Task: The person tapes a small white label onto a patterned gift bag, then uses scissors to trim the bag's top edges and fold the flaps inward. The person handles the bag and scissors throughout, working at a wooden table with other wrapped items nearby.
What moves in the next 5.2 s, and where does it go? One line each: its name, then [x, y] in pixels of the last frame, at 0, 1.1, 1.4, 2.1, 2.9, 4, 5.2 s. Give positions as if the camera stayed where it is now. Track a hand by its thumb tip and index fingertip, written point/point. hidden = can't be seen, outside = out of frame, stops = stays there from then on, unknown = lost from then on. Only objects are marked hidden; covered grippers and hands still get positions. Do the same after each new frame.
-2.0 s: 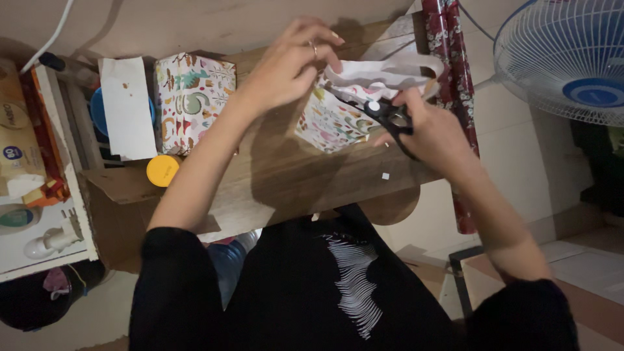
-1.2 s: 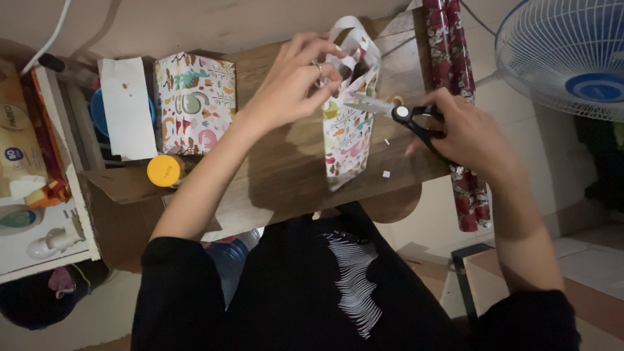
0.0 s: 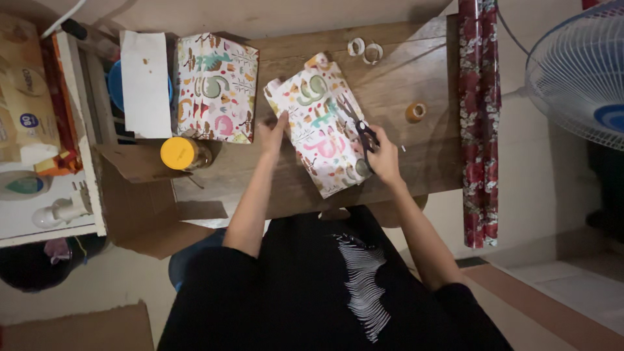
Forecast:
patterned gift bag: [319, 125] [347, 118] [348, 122] [355, 123] [349, 127] [350, 119] [350, 119]
black-handled scissors: [362, 129] [419, 118] [414, 120] [418, 111] [386, 107] [393, 103] [384, 100]
strip of patterned wrapping paper: hidden [353, 88] [371, 90] [383, 88] [374, 91] [359, 81] [377, 82]
left hand: [286, 112]/[282, 115] [293, 92]/[307, 65] [361, 98]/[351, 83] [353, 95]/[352, 87] [354, 96]/[355, 92] [334, 106]/[326, 105] [335, 109]/[323, 116]
right hand: [353, 143]/[369, 126] [399, 118]/[416, 94] [394, 120]/[413, 93] [434, 124]/[444, 106] [385, 146]/[399, 96] [388, 133]/[410, 96] [380, 134]/[404, 91]

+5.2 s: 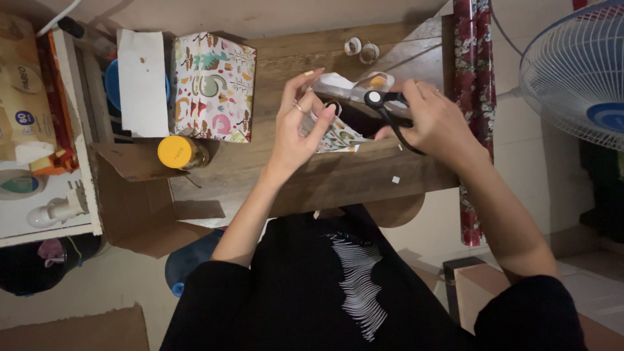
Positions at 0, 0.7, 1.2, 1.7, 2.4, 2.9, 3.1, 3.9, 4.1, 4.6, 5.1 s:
patterned gift bag: [346, 119] [345, 117] [348, 111] [324, 122] [337, 119] [338, 119] [336, 122] [348, 123] [348, 122] [346, 118] [337, 116]
black-handled scissors: [379, 100] [376, 102] [376, 98] [391, 94] [397, 93] [395, 94] [397, 94] [408, 71] [403, 67] [396, 65] [394, 68]
strip of patterned wrapping paper: [372, 82] [379, 83] [349, 66] [360, 68] [374, 70] [374, 71] [375, 72] [384, 59] [384, 55] [379, 56] [394, 51]
left hand: [331, 109]/[319, 117] [325, 106]/[316, 108] [311, 89]/[311, 45] [316, 73]/[316, 23] [333, 48]/[329, 47] [332, 49]/[329, 48] [332, 49]/[328, 50] [349, 62]/[352, 54] [347, 62]/[350, 53] [341, 53]/[344, 44] [335, 53]/[338, 41]
right hand: [375, 135]/[399, 92] [377, 127]/[394, 97] [367, 128]/[397, 100] [379, 122]/[413, 95] [389, 115]/[421, 95] [384, 120]/[415, 95] [389, 116]/[419, 95] [428, 90]/[427, 56] [424, 80]/[417, 45] [414, 85]/[410, 48] [417, 85]/[410, 51]

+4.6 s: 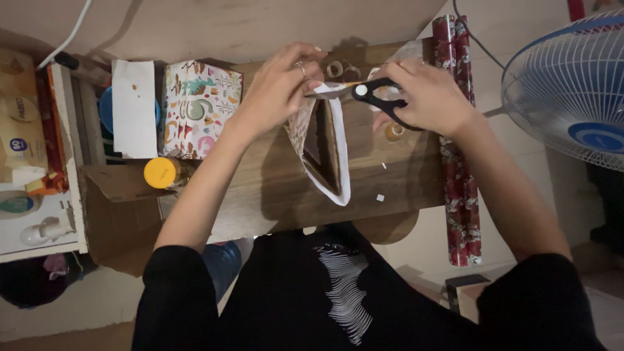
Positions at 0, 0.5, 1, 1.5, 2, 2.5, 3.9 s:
patterned gift bag: [320, 142] [313, 140] [310, 140] [312, 140] [314, 141] [311, 141] [325, 122]
black-handled scissors: [368, 92] [367, 94] [368, 94] [367, 93] [368, 92] [363, 91] [409, 168]
strip of patterned wrapping paper: [349, 85] [364, 79] [363, 77] [349, 75] [350, 77] [346, 72] [389, 153]
left hand: [313, 83]/[316, 74] [308, 82]/[311, 71] [314, 83]/[316, 74] [314, 83]/[324, 73] [317, 83]/[324, 73] [314, 75]/[323, 62] [371, 120]/[370, 102]
right hand: [385, 111]/[379, 76] [390, 110]/[380, 78] [372, 122]/[383, 73] [374, 116]/[391, 84] [370, 121]/[387, 80] [373, 114]/[383, 78] [397, 175]/[422, 135]

